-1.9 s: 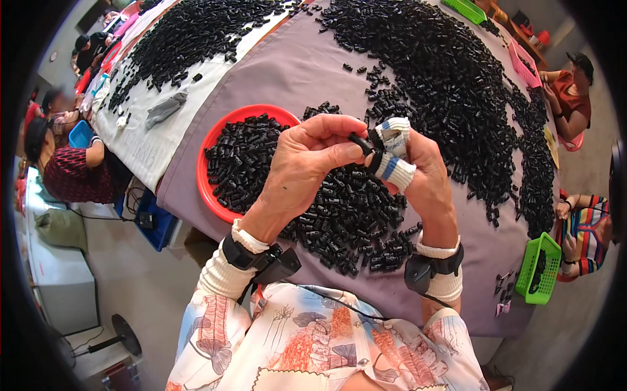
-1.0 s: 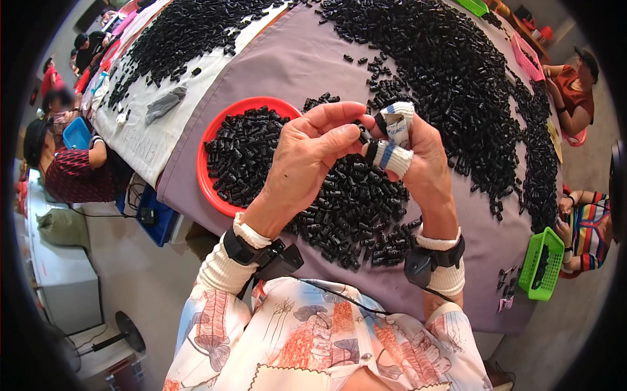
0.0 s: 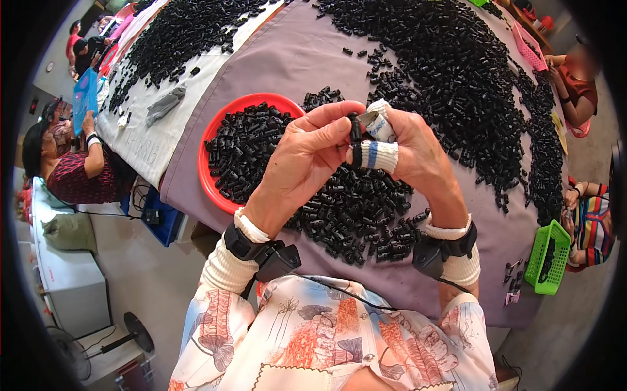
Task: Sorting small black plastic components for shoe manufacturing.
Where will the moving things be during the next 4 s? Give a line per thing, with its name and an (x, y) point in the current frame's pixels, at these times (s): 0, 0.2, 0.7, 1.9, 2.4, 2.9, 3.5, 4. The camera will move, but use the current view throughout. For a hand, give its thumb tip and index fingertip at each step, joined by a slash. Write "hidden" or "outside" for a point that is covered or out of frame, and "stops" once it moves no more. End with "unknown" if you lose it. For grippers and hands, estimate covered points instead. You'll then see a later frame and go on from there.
small trimming knife with wrapped handle: (373, 122) (371, 124) (368, 127) (369, 128) (364, 136) (369, 122) (365, 124) (361, 130)
small black plastic piece: (355, 129) (354, 131) (353, 136) (354, 138) (352, 143) (348, 128) (348, 133) (348, 138)
left hand: (341, 117)/(358, 104) (339, 117)/(357, 106) (343, 120)/(358, 110) (344, 121)/(359, 114) (344, 125)/(358, 117) (341, 124)/(351, 113) stops
right hand: (351, 155)/(364, 138) (350, 155)/(367, 141) (351, 156)/(362, 148) (347, 161)/(362, 149) (345, 162)/(360, 151) (346, 154)/(359, 141) (344, 156)/(359, 145) (342, 160)/(357, 152)

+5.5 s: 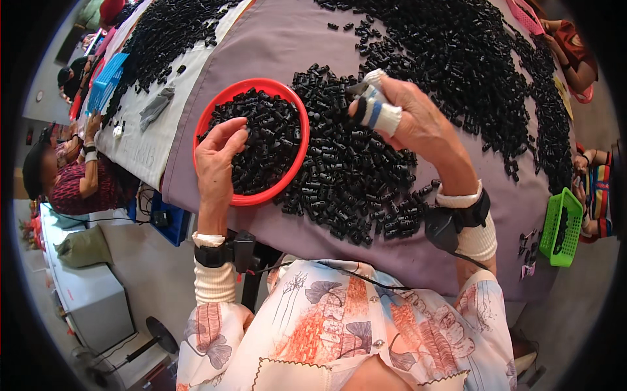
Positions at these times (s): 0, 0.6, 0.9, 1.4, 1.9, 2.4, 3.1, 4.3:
small trimming knife with wrapped handle: (361, 90) (386, 98) (386, 99) (358, 100) (357, 100) (356, 101) (351, 105) (349, 103)
small black plastic piece: hidden hidden (365, 141) (333, 110) stops
left hand: (247, 130)/(247, 117) (368, 163)/(364, 150) (359, 144)/(357, 133) (312, 99)/(330, 87) (323, 100)/(334, 89) (318, 101)/(336, 85) (324, 103)/(338, 92) (320, 101)/(335, 91)
right hand: (355, 108)/(357, 107) (381, 115)/(384, 119) (374, 118)/(382, 122) (335, 137)/(350, 121) (335, 135)/(348, 118) (334, 135)/(348, 120) (329, 143)/(347, 126) (330, 141)/(349, 129)

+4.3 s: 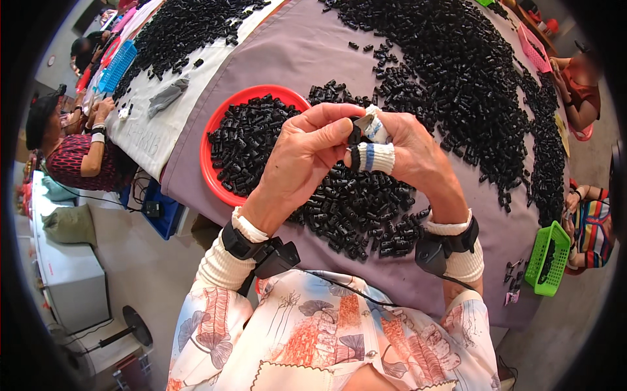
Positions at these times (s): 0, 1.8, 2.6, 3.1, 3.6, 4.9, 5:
small trimming knife with wrapped handle: (368, 123) (366, 125) (368, 122) (364, 122) (402, 118) (384, 131) (386, 126)
small black plastic piece: (355, 132) (353, 131) (350, 130) (327, 124) hidden hidden hidden
left hand: (344, 118)/(358, 111) (342, 115)/(357, 106) (337, 117)/(354, 108) (315, 119)/(323, 107) (347, 154)/(347, 142) (341, 122)/(356, 113) (341, 122)/(358, 112)
right hand: (347, 157)/(364, 148) (346, 154)/(362, 146) (349, 151)/(359, 145) (351, 150)/(361, 140) (395, 129)/(392, 137) (355, 148)/(361, 109) (357, 148)/(360, 109)

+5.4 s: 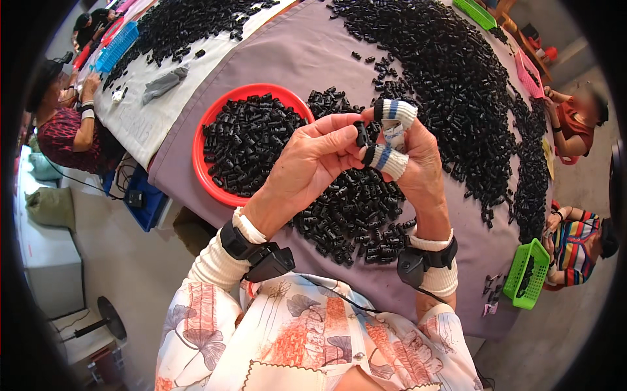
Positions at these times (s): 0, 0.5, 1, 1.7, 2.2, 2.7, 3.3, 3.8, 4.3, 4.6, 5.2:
small trimming knife with wrapped handle: (394, 134) (387, 136) (381, 139) (375, 142) (380, 136) (375, 138) (378, 137) (374, 140) (373, 143) (378, 139) (374, 135)
small black plastic piece: (360, 134) (362, 136) (367, 143) (364, 148) (361, 139) (361, 143) (362, 141) (361, 144) (362, 148) (360, 144) (360, 137)
left hand: (343, 129)/(360, 117) (345, 126)/(365, 116) (353, 131)/(371, 122) (357, 135)/(369, 125) (350, 126)/(367, 120) (350, 129)/(367, 123) (351, 128)/(366, 122) (351, 131)/(366, 125) stops
right hand: (363, 153)/(370, 115) (361, 160)/(373, 147) (359, 168)/(371, 157) (354, 167)/(361, 158) (357, 162)/(369, 158) (353, 167)/(367, 159) (354, 164)/(366, 159) (353, 168)/(364, 160) (353, 167)/(365, 161) (354, 167)/(366, 164) (352, 163)/(368, 157)

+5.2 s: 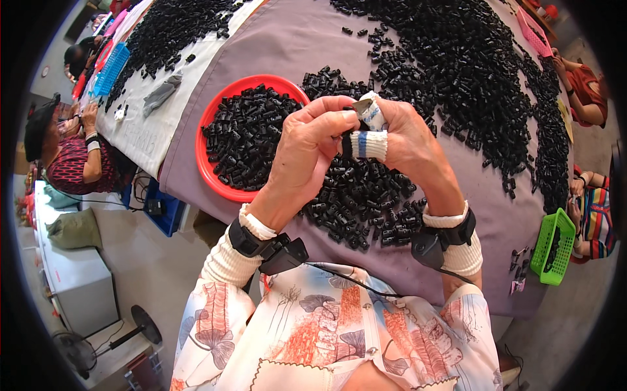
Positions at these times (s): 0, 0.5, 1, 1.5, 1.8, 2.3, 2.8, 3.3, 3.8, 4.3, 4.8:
small trimming knife with wrapped handle: (367, 110) (364, 115) (363, 119) (369, 114) (365, 113) (365, 111) (359, 117) (358, 122) (359, 122) (360, 123) (363, 116)
small black plastic piece: (352, 114) (349, 124) (351, 127) (347, 120) (343, 121) (344, 121) (345, 125) (346, 129) (347, 128) (348, 129) (347, 123)
left hand: (343, 113)/(352, 102) (337, 109)/(354, 103) (342, 112)/(355, 104) (331, 109)/(350, 100) (329, 109)/(347, 99) (333, 112)/(348, 103) (333, 111)/(352, 103) (336, 112)/(352, 105) (337, 112)/(352, 105) (340, 113)/(352, 105) (334, 110)/(351, 101)

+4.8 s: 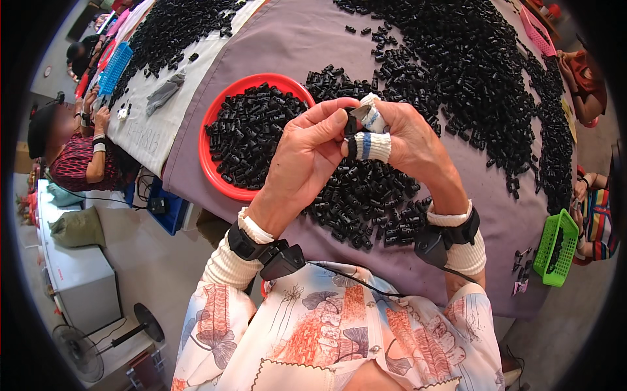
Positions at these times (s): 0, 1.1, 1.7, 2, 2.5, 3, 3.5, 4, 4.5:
small trimming knife with wrapped handle: (365, 114) (360, 115) (354, 120) (366, 113) (364, 112) (356, 110) (352, 117) stops
small black plastic piece: (350, 122) (349, 125) (346, 126) (347, 119) (348, 119) (333, 122) (339, 125) (342, 125) (345, 127)
left hand: (336, 109)/(353, 100) (339, 109)/(354, 101) (337, 112)/(348, 102) (332, 110)/(347, 100) (340, 119)/(348, 104) (318, 114)/(335, 104) (324, 118)/(337, 105) (328, 116)/(339, 104) (334, 117)/(343, 104)
right hand: (344, 147)/(364, 134) (342, 144)/(361, 132) (338, 146)/(356, 135) (341, 141)/(365, 138) (343, 145)/(355, 130) (336, 142)/(356, 133) (332, 151)/(355, 142) stops

